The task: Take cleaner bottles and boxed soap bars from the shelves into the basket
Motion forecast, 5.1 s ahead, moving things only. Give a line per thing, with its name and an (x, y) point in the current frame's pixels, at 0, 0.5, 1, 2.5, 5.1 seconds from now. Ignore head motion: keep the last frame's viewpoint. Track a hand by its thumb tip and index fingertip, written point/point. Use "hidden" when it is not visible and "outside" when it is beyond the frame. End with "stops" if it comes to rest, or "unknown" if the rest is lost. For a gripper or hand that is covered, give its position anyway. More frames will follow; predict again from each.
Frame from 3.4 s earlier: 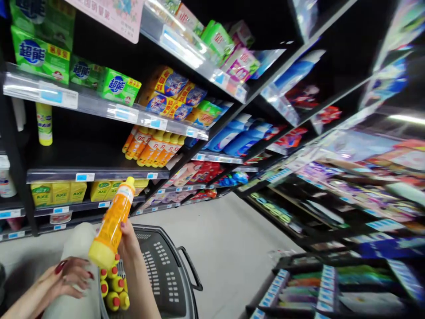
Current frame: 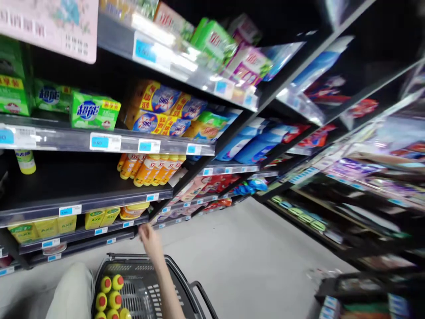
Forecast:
orange dish soap bottle with yellow cap: (147, 171) (150, 164) (153, 315) outside hidden
right hand: (137, 224)/(139, 228) (142, 166)/(151, 167) (158, 314)/(146, 278) outside (160, 200)/(163, 202)

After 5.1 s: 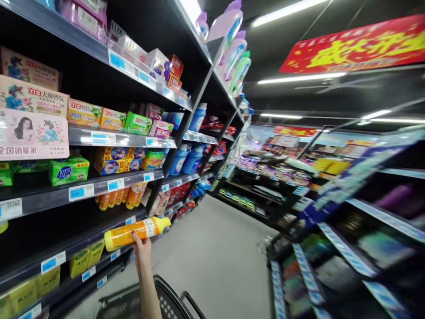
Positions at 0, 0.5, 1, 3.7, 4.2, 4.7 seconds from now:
orange dish soap bottle with yellow cap: (136, 232) outside hidden hidden hidden hidden
orange dish soap bottle with yellow cap: hidden hidden hidden (137, 197) (142, 197) outside
right hand: (133, 230)/(137, 230) outside unknown

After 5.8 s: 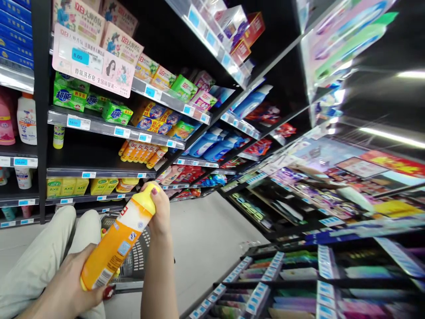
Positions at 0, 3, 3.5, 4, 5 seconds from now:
orange dish soap bottle with yellow cap: (157, 158) (163, 151) (153, 169) (147, 215) (201, 286)
right hand: (151, 187)/(144, 193) (162, 152)/(164, 154) (149, 178)/(145, 177) (154, 216)/(135, 205) (237, 229)/(201, 219)

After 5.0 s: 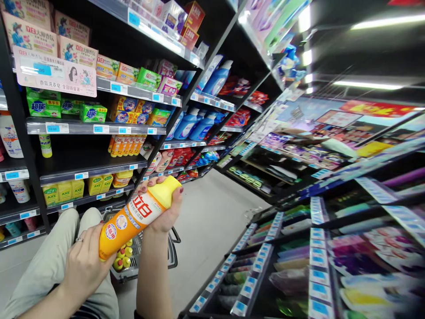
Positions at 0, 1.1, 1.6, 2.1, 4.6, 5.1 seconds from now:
orange dish soap bottle with yellow cap: (136, 217) (128, 210) (122, 224) (129, 224) hidden hidden
left hand: (112, 243)/(105, 225) (111, 238)/(105, 221) (101, 257)/(118, 255) (103, 240)/(117, 251) unknown
right hand: (179, 183)/(159, 184) (161, 165)/(145, 174) (151, 163)/(138, 168) (155, 192)/(144, 190) unknown

